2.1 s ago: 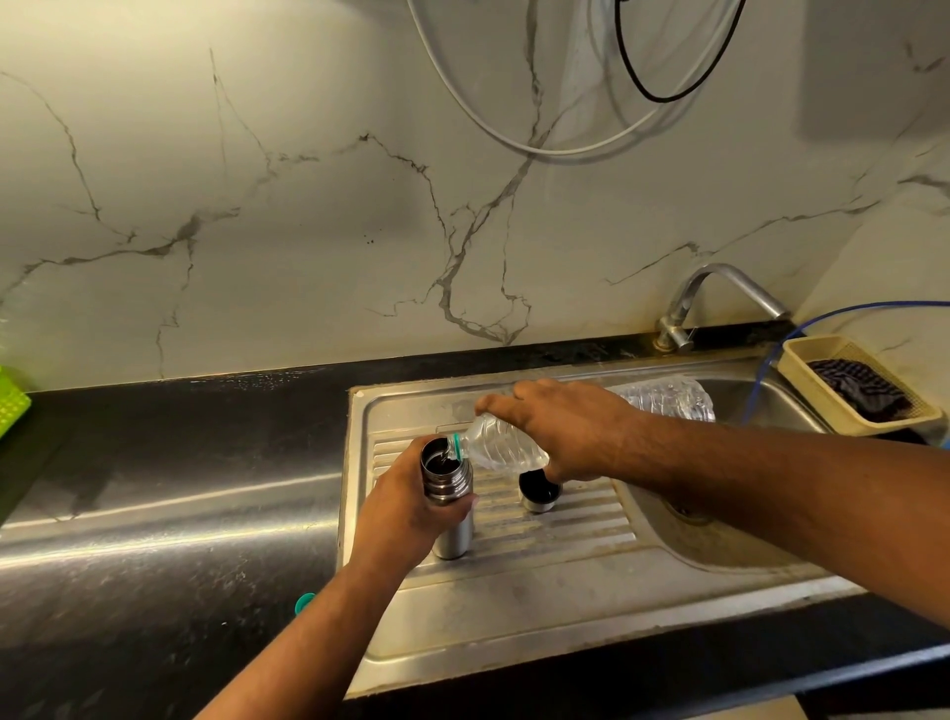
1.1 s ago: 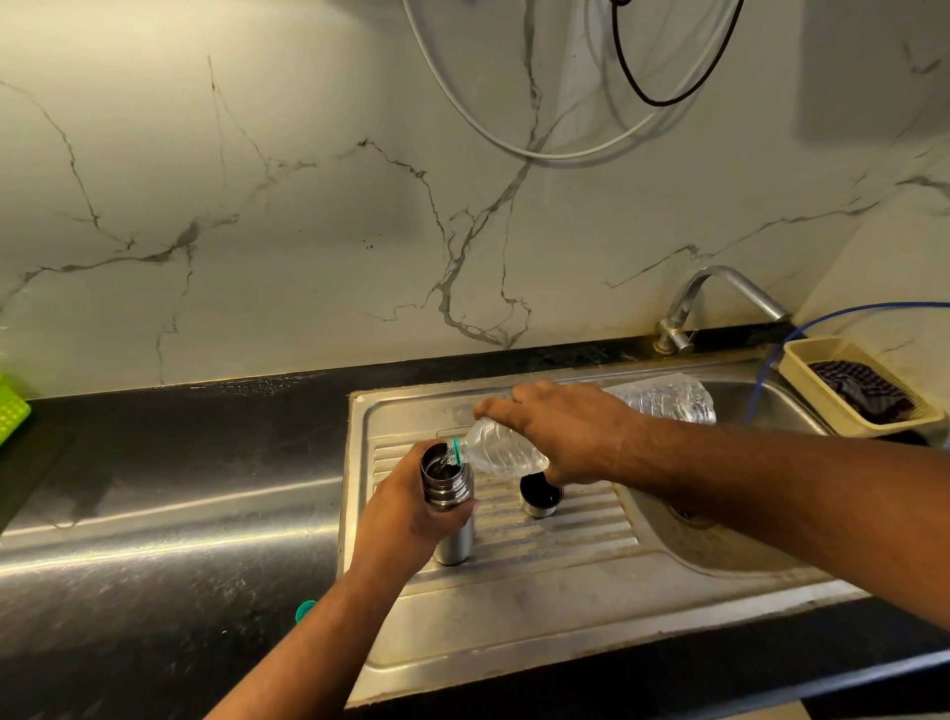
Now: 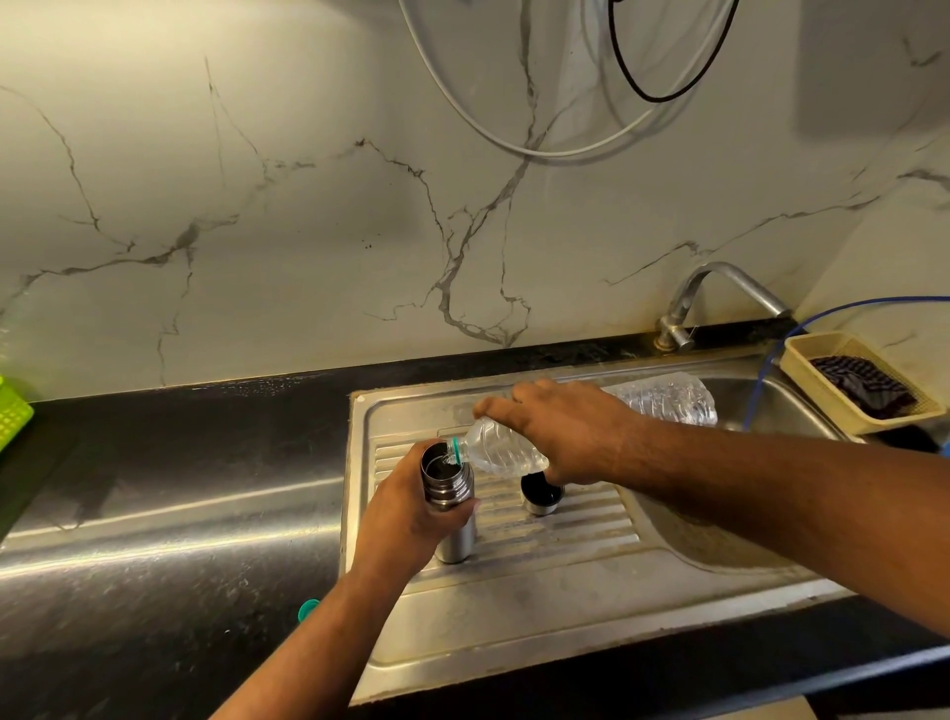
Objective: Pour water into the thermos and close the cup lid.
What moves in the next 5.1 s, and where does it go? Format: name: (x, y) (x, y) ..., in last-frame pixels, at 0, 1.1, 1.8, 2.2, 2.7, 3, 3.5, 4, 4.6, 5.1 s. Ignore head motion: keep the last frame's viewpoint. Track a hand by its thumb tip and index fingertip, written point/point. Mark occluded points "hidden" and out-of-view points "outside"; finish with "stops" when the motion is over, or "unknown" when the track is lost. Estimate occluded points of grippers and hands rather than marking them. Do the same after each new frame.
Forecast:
clear plastic water bottle with teal label: (533, 448) (535, 511) (522, 547) (522, 546) (551, 558) (541, 546) (541, 537) (545, 535) (554, 541) (558, 551)
teal bottle cap: (307, 609) hidden (312, 613) (464, 581) (568, 469) (567, 468) (550, 476) (550, 474) (559, 485) (566, 493)
left hand: (480, 503)/(451, 444) (395, 541)/(375, 510) (326, 621)/(336, 596) (475, 607)/(474, 569) (573, 506)/(527, 421) (589, 562)/(549, 458) (588, 535)/(558, 466) (588, 539)/(564, 473) (595, 549)/(567, 487) (603, 562)/(570, 495)
right hand: (539, 467)/(470, 397) (503, 518)/(536, 435) (494, 570)/(531, 475) (503, 591)/(553, 460) (544, 482)/(537, 442) (554, 489)/(533, 447) (546, 482)/(516, 462) (535, 486)/(527, 464) (532, 485)/(511, 461) (530, 489)/(515, 455)

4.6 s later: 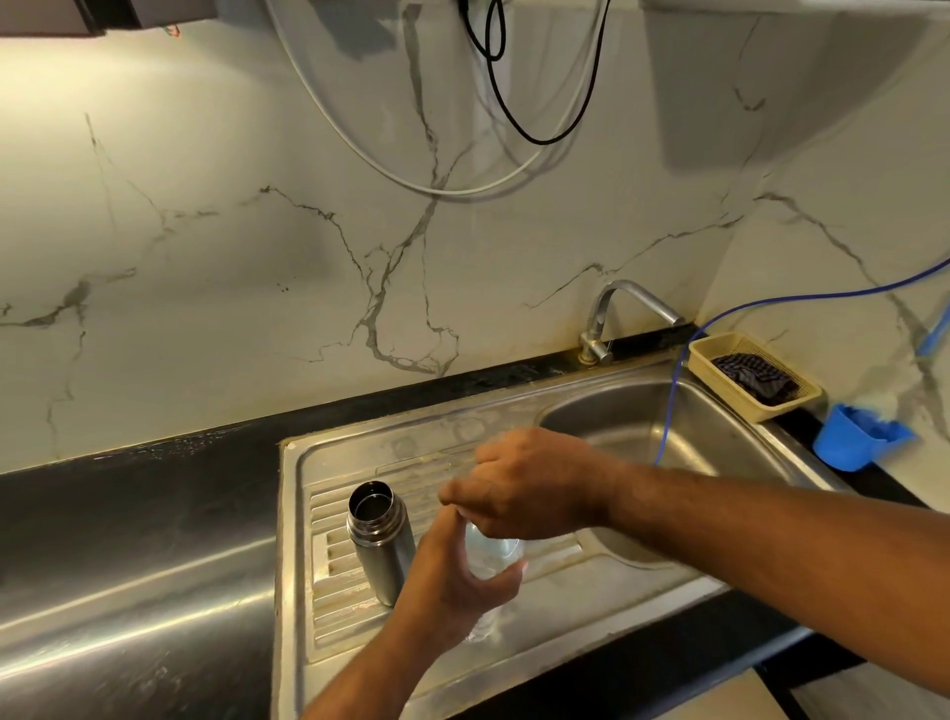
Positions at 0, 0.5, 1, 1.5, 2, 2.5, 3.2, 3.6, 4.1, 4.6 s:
clear plastic water bottle with teal label: (490, 564) (494, 573) (385, 657) (169, 562) (146, 557) stops
teal bottle cap: (483, 506) (490, 513) (355, 564) (114, 500) (77, 487) (68, 488) stops
black thermos stopper: (500, 459) (500, 459) (500, 459) (500, 459) (500, 459) (500, 459) (495, 469) (473, 421) (361, 481) (359, 501)
left hand: (529, 565)/(497, 508) (537, 577)/(499, 514) (419, 658)/(379, 559) (197, 553)/(145, 502) (168, 545)/(88, 495) (325, 524)/(239, 461) (402, 543)/(375, 490) (402, 545)/(371, 491) (405, 535)/(373, 480) (408, 538)/(379, 493)
right hand: (460, 510)/(439, 489) (457, 515)/(442, 483) (411, 444)/(408, 429) (434, 441)/(431, 449) (459, 462)/(459, 467) (477, 520)/(478, 475) (509, 481)/(475, 458) (459, 425)/(458, 404) (367, 507)/(336, 445) (365, 518)/(334, 477)

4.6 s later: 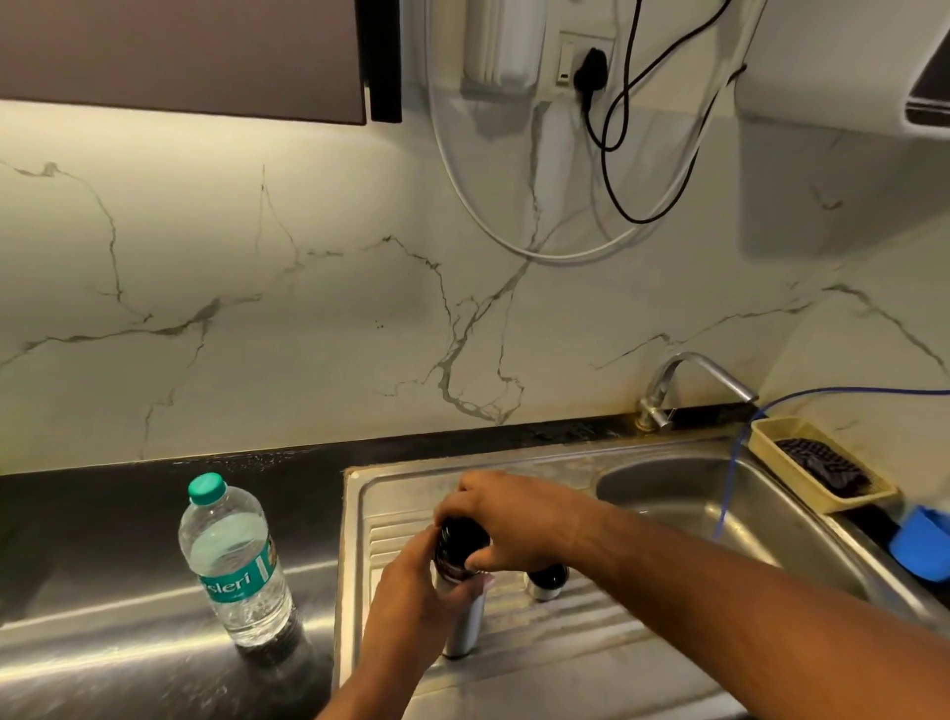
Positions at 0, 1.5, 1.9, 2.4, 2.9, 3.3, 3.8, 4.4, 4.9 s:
left hand: (498, 584)/(473, 534) (499, 580)/(458, 515) (499, 585)/(462, 520) (497, 587)/(464, 524) (500, 588)/(464, 523) (497, 586)/(465, 525) (494, 593)/(478, 565) (493, 567)/(471, 544) (492, 568)/(477, 562)
right hand: (464, 557)/(434, 512) (475, 556)/(431, 520) (469, 579)/(430, 513) (469, 579)/(432, 519) (467, 573)/(439, 516) (440, 557)/(459, 509) (419, 547)/(430, 520) (433, 542)/(451, 526) (432, 541)/(450, 518)

